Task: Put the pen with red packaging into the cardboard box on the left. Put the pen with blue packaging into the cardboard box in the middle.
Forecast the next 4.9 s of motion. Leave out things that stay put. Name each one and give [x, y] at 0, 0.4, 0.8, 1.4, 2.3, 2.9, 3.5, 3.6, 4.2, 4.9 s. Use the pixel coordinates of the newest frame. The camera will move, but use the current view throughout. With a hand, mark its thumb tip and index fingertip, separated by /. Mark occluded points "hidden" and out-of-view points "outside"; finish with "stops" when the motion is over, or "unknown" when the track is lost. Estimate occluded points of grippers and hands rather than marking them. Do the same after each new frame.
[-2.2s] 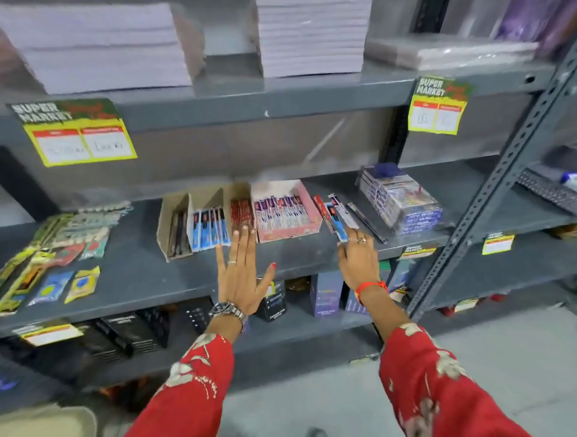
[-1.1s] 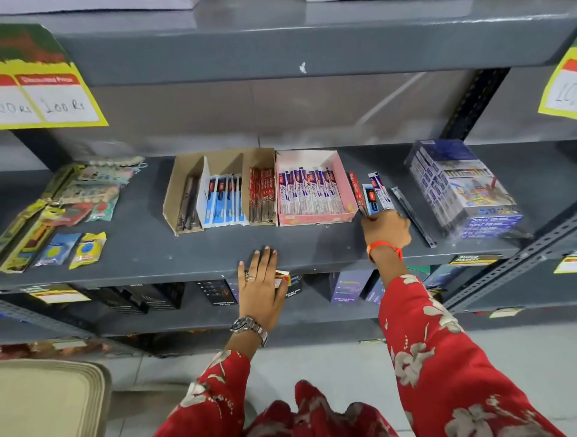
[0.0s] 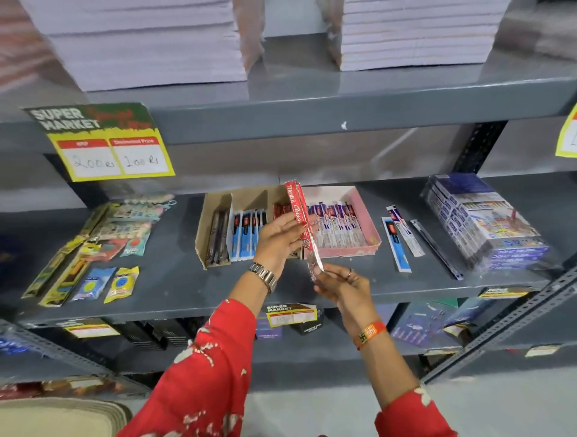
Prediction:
pen in red packaging: [304, 223] [285, 228] [282, 230] [282, 229] hidden hidden hidden hidden hidden hidden
pen in blue packaging: [396, 243] [396, 243] [396, 243] [396, 243] [396, 243] [359, 216] [260, 224] [249, 225] [246, 238] [249, 234]
left hand: [305, 227]/[307, 212] [274, 232]/[265, 213] [254, 293]/[254, 274] [252, 294]/[256, 279] [319, 295]/[318, 278] [320, 254]/[316, 236] [262, 228]/[263, 219] [250, 228]/[255, 221] [213, 293]/[202, 273] [219, 294]/[203, 270]
right hand: [315, 276]/[316, 268] [293, 273]/[295, 266] [293, 262]/[297, 257] [284, 250]/[291, 260] [404, 260]/[417, 266] [366, 251]/[369, 251] [272, 267]/[270, 261] [262, 267]/[261, 261] [248, 267]/[247, 265] [264, 261]/[267, 268]

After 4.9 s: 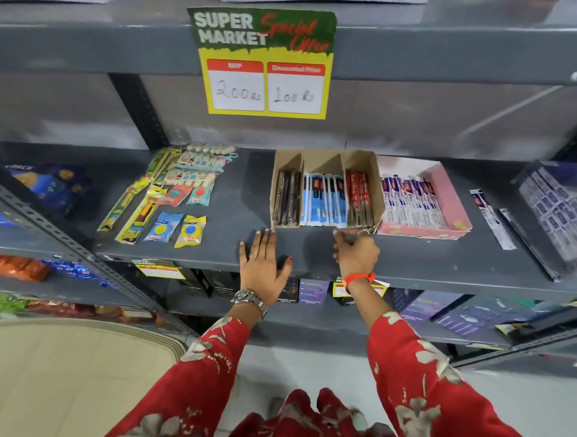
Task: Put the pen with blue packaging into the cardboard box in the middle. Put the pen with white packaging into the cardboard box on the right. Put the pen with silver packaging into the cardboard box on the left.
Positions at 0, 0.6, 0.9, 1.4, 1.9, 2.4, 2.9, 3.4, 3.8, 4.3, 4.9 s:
pen in white packaging: [493, 219] [493, 219] [493, 217] [500, 204] [403, 191] [412, 177] [427, 201] hidden hidden hidden hidden
pen in silver packaging: [529, 244] [529, 244] [529, 244] [529, 244] [529, 244] [529, 244] [529, 244] [529, 244] [531, 239] [485, 218] [352, 216]
left hand: [288, 257]/[271, 230] [392, 263]/[373, 235] [393, 264]/[373, 235] [401, 258]/[383, 240] [422, 191]/[419, 180] [388, 190]/[390, 184] [356, 260]/[348, 235] [354, 261]/[347, 237] [356, 263]/[347, 241] [357, 256]/[354, 237] [356, 217]/[358, 209]
right hand: [338, 230]/[339, 237] [483, 234]/[491, 234] [507, 239]/[517, 247] [513, 236]/[508, 232] [412, 238]/[425, 235] [416, 222]/[420, 218] [435, 221]/[434, 218] [505, 232]/[499, 223] [536, 264]/[541, 262] [497, 254]/[485, 239] [362, 260]/[359, 250]

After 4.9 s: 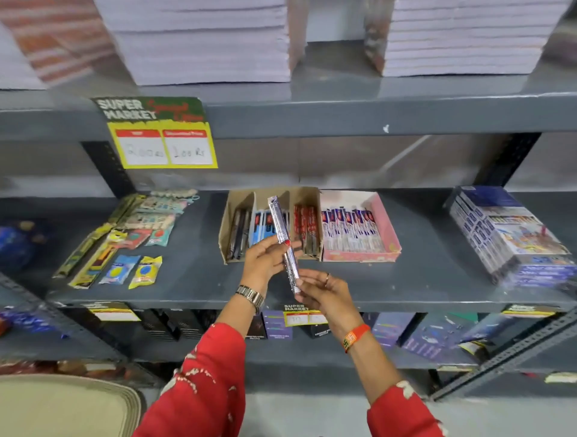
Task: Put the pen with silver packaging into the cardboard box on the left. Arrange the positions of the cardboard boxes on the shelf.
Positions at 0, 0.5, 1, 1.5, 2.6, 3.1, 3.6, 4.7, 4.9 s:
pen in silver packaging: [285, 245] [233, 229] [216, 234] [212, 235] hidden hidden hidden hidden hidden
left hand: [288, 246]/[290, 238] [220, 250]/[225, 247] [203, 286]/[202, 269] [203, 287]/[203, 270] [203, 288]/[201, 270] [202, 289]/[202, 271] [202, 290]/[203, 272] [275, 295]/[267, 272] [275, 296]/[267, 271]
right hand: [298, 286]/[295, 276] [251, 271]/[250, 265] [235, 264]/[235, 262] [233, 264]/[232, 262] [213, 277]/[239, 257] [217, 272]/[236, 251] [245, 272]/[267, 254] [336, 245]/[351, 261] [334, 242]/[349, 260]

